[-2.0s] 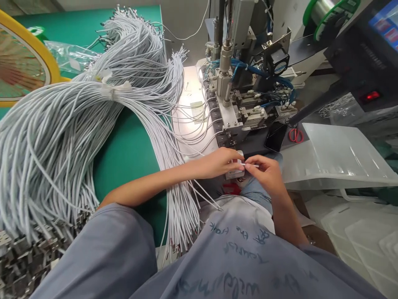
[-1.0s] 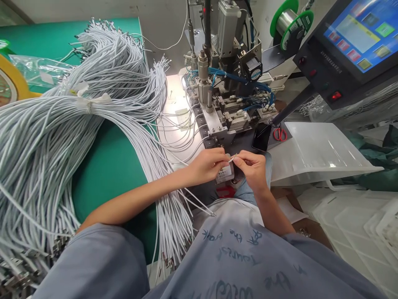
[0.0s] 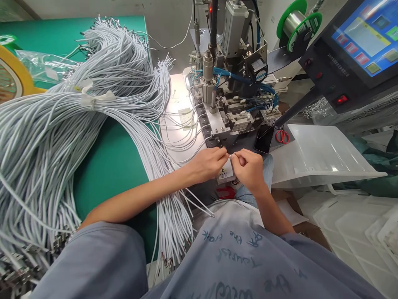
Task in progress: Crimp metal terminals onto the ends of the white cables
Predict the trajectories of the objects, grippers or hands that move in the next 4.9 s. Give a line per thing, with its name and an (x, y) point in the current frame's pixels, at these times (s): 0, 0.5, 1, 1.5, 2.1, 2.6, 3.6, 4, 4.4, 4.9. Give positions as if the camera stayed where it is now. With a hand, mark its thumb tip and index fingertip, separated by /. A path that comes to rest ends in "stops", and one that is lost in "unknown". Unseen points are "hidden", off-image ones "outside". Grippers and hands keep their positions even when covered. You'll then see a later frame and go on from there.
white cable: (229, 156) (231, 156) (229, 150) (222, 146) (221, 144) (222, 144) (221, 143) (220, 144) (215, 149) (208, 143)
white cable: hidden hidden hidden hidden hidden hidden hidden hidden (194, 198) (189, 191)
left hand: (223, 158)/(223, 161) (233, 159)/(233, 164) (227, 155)/(227, 159) (213, 152)/(219, 151) (215, 152)/(221, 148) (216, 152)/(221, 150) (217, 153)/(221, 150) (215, 152)/(218, 151) (203, 153)/(204, 159) (205, 148)/(207, 150)
right hand: (234, 155)/(235, 166) (234, 152)/(230, 158) (233, 147)/(233, 151) (226, 146)/(226, 149) (225, 145)/(225, 148) (226, 143)/(226, 147) (227, 144)/(225, 144) (224, 145)/(227, 149) (235, 147)/(236, 154) (197, 199)/(195, 204)

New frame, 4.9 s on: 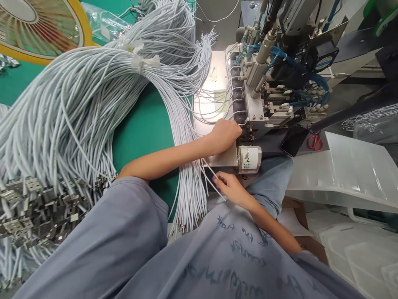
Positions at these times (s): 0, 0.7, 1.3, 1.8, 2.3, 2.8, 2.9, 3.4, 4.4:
white cable: (241, 126) (233, 133) (233, 133) (233, 133) hidden hidden hidden hidden hidden
white cable: (210, 169) (270, 150) (270, 148) (266, 145) (271, 144) (270, 141) (270, 140) (261, 136) (255, 132)
left hand: (235, 132)/(235, 135) (265, 151)/(266, 157) (261, 150)/(264, 155) (254, 145)/(255, 149) (265, 150)/(263, 154) (264, 146)/(261, 152) (264, 146)/(261, 151) (252, 140)/(251, 146) (242, 139)/(248, 137)
right hand: (216, 179)/(212, 183) (270, 150)/(266, 149) (270, 147)/(265, 151) (269, 145)/(268, 157) (271, 142)/(270, 136) (273, 141)/(270, 143) (274, 140)/(271, 143) (263, 137)/(262, 140) (255, 134)/(254, 136)

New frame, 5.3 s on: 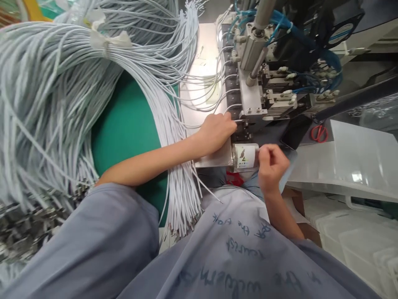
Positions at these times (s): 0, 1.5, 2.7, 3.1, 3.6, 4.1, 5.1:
white cable: (237, 121) (213, 113) (213, 113) (213, 113) hidden hidden hidden
white cable: hidden (262, 136) (259, 135) (258, 135) (258, 135) (257, 132) (252, 130)
left hand: (223, 128)/(224, 132) (252, 137)/(257, 142) (247, 137)/(253, 142) (245, 136)/(252, 141) (252, 139)/(253, 145) (248, 136)/(252, 141) (241, 134)/(245, 136)
right hand: (255, 149)/(251, 155) (259, 134)/(254, 136) (260, 133)/(255, 139) (259, 131)/(252, 139) (260, 130)/(252, 133) (260, 131)/(257, 131) (252, 132)/(251, 135)

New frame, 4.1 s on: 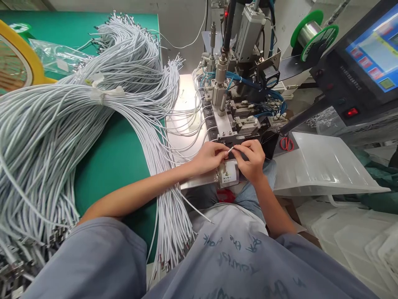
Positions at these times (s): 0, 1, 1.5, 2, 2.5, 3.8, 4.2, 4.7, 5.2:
white cable: (230, 150) (230, 149) (227, 147) (227, 148) (218, 146) (199, 156) (199, 156) hidden hidden
white cable: (197, 209) (197, 209) (197, 209) (197, 209) (197, 209) (238, 162) (237, 163) (234, 158) (234, 158)
left hand: (227, 153)/(232, 158) (223, 153)/(227, 154) (220, 155)/(226, 152) (220, 155)/(225, 153) (209, 151)/(211, 153) (236, 162)/(239, 167) (237, 165)/(236, 168) (229, 157)/(224, 162) (232, 160)/(233, 164)
right hand: (235, 148)/(233, 149) (232, 150)/(232, 152) (230, 149)/(231, 151) (230, 147)/(231, 151) (245, 158)/(243, 166) (240, 160)/(238, 159) (238, 161)/(236, 162) (237, 158)/(236, 166) (236, 153)/(233, 159)

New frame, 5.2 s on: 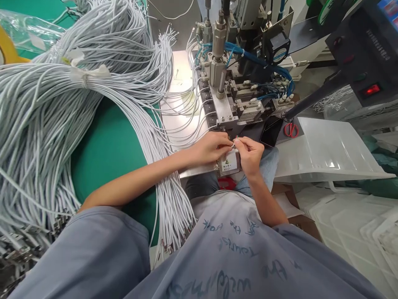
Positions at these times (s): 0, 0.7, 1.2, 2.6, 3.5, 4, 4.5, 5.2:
white cable: (233, 145) (228, 137) (228, 136) (217, 134) (215, 132) (196, 146) (196, 146) hidden
white cable: hidden hidden hidden hidden (186, 182) (208, 170) (241, 152) (240, 151)
left hand: (231, 148)/(232, 152) (222, 140)/(223, 143) (220, 142)/(224, 140) (206, 141)/(207, 145) (211, 142)/(213, 145) (245, 172)/(246, 168) (237, 152)/(240, 157) (236, 154)/(240, 159)
right hand: (236, 140)/(233, 146) (232, 136)/(232, 138) (231, 137)/(232, 140) (244, 137)/(242, 145) (190, 188)/(186, 189) unknown

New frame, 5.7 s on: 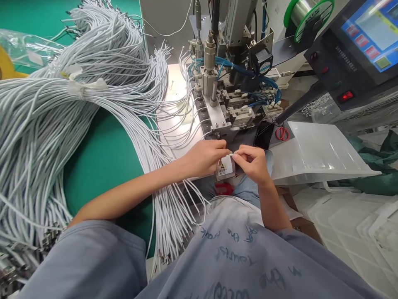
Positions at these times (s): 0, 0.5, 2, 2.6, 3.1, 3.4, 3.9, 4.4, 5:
white cable: (231, 154) (227, 143) (221, 136) (218, 139) (206, 136) (191, 154) (191, 154) hidden hidden
white cable: hidden hidden hidden hidden (195, 187) (202, 202) (242, 167) (241, 162) (234, 158)
left hand: (219, 153)/(226, 157) (219, 149)/(221, 153) (213, 148)/(220, 144) (205, 150)/(205, 154) (203, 146)/(205, 145) (231, 169)/(227, 171) (237, 166)/(239, 159) (239, 165)/(241, 168) (232, 161)/(231, 165)
right hand: (233, 154)/(234, 162) (232, 143)/(229, 148) (225, 141)/(224, 143) (225, 139)/(228, 146) (202, 191)/(200, 193) (200, 191)/(198, 193) (239, 168)/(242, 170) (242, 162)/(239, 161) (235, 158)/(232, 162)

